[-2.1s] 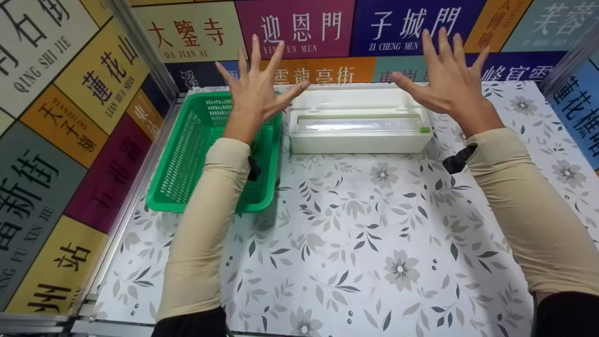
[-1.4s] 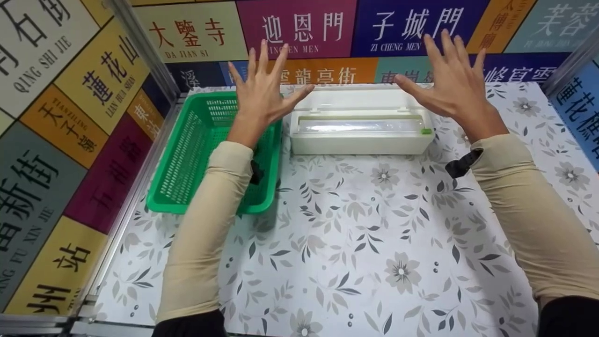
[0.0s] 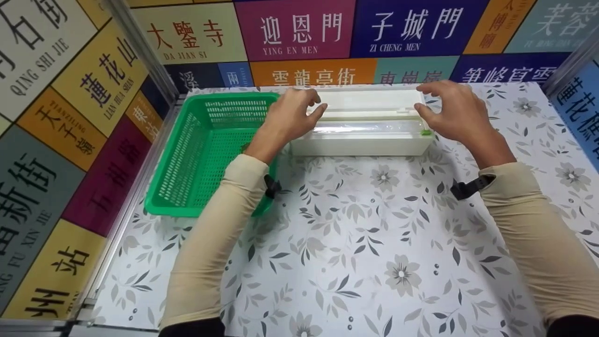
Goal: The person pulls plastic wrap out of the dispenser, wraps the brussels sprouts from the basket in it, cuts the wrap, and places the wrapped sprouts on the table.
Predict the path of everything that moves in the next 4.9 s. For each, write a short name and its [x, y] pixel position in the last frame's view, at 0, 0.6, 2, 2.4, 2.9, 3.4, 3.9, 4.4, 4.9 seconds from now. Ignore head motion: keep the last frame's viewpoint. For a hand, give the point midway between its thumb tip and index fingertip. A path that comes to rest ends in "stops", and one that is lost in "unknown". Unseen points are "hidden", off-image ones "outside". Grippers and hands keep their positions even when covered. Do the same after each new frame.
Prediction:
clear plastic wrap sheet: hidden [365, 125] [365, 118] [365, 115] [364, 115] [365, 112] [365, 108] [366, 105] [367, 103]
left hand: [329, 102] [326, 121] [319, 113] [318, 112] [316, 112] [312, 105] [312, 95] [311, 89] [310, 83]
right hand: [421, 92] [419, 114] [424, 107] [425, 105] [426, 102] [427, 98] [429, 93] [433, 89] [438, 81]

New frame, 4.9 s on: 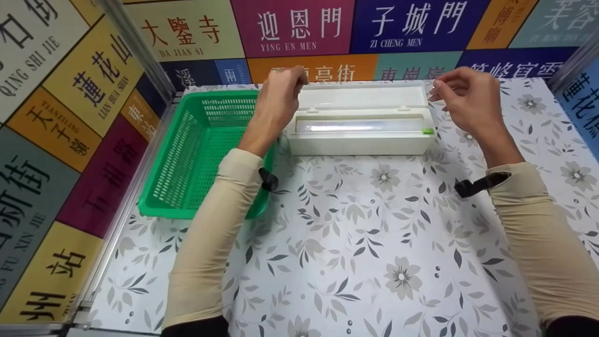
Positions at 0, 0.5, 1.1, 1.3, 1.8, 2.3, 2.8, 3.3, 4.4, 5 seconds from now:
clear plastic wrap sheet: [367, 101] [368, 98] [368, 94] [369, 93] [371, 89] [373, 84] [376, 78] [379, 72] [376, 119] [370, 161]
left hand: [308, 81] [308, 73] [308, 64] [308, 61] [305, 52] [305, 41] [305, 29] [304, 18] [297, 93] [318, 165]
right hand: [441, 78] [446, 70] [453, 61] [456, 57] [466, 47] [473, 36] [484, 18] [498, 5] [484, 106] [444, 183]

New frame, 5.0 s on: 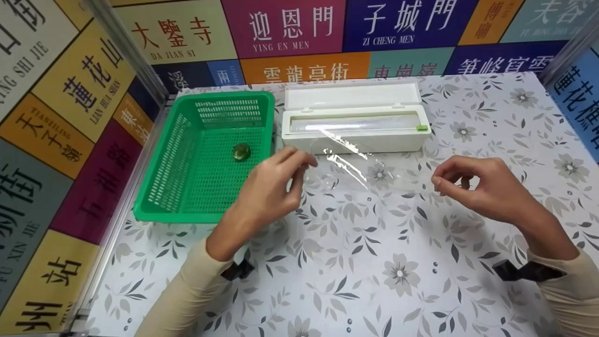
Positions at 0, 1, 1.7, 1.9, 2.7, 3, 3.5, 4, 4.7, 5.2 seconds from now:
green brussels sprout: [241, 152] [241, 152] [241, 152] [241, 152] [241, 152] [241, 152] [241, 148] [242, 139] [297, 125] [343, 156]
clear plastic wrap sheet: [365, 159] [362, 179] [356, 181] [356, 181] [358, 180] [358, 181] stops
left hand: [314, 165] [320, 212] [312, 171] [291, 137] [262, 124] [255, 137] [251, 143] [254, 129] [310, 121] [355, 152]
right hand: [439, 179] [423, 202] stops

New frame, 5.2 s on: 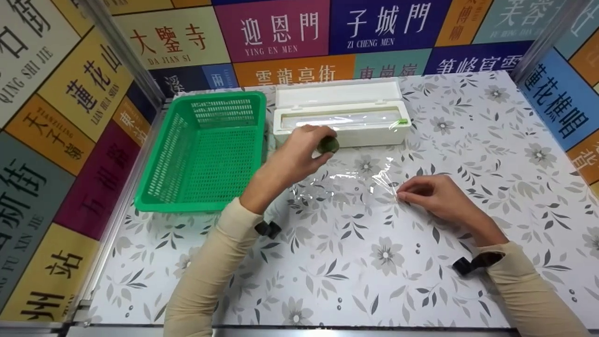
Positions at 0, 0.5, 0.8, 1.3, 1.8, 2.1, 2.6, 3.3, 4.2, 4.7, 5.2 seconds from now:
green brussels sprout: [328, 145] [350, 175] [349, 176] [346, 177] stops
left hand: [340, 142] [361, 174] [359, 176] [356, 175] [343, 182] [329, 189] [319, 187] [312, 170] [311, 169] [316, 168] [308, 170]
right hand: [404, 192] [404, 192] [403, 193] [404, 193] [404, 188] [407, 178] [413, 168] [414, 158] [404, 165] stops

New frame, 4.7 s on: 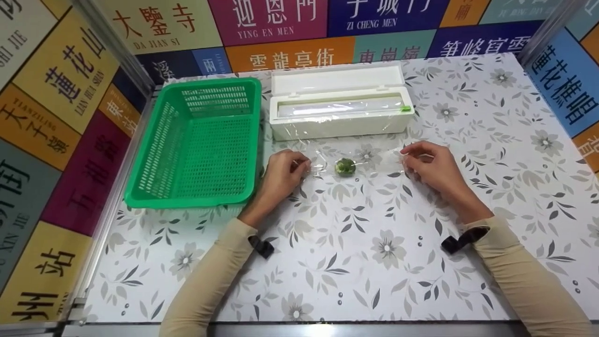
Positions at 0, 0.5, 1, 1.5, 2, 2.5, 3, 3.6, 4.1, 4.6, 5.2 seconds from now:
green brussels sprout: [344, 167] [344, 167] [344, 167] [344, 167] [344, 166] [343, 163] [342, 163] [342, 159] [343, 156] [345, 154] [341, 148]
left hand: [315, 159] [307, 161] [307, 154] [336, 153] [350, 162] [348, 164] [346, 161] [348, 155] [346, 150] [350, 150] [347, 143]
right hand: [409, 152] [408, 152] [415, 143] [380, 149] [350, 164] [353, 159] [352, 160] [354, 155] [356, 152] [357, 148] [352, 146]

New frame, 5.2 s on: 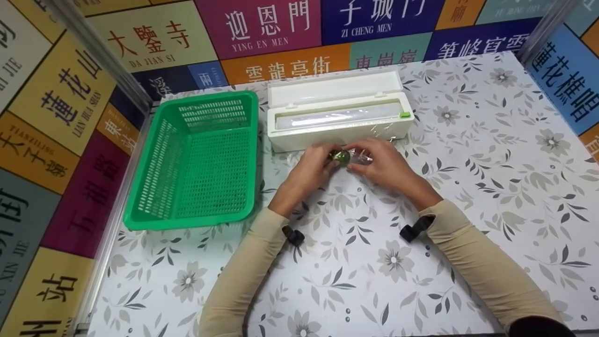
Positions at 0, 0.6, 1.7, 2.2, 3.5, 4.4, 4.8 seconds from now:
clear plastic wrap sheet: [349, 155] [347, 152] [358, 155] [321, 159] stops
left hand: [347, 152] [345, 151] [349, 142] [392, 123] [405, 113] [409, 113] [413, 112]
right hand: [352, 155] [351, 150] [413, 104] [415, 108] [400, 115] stops

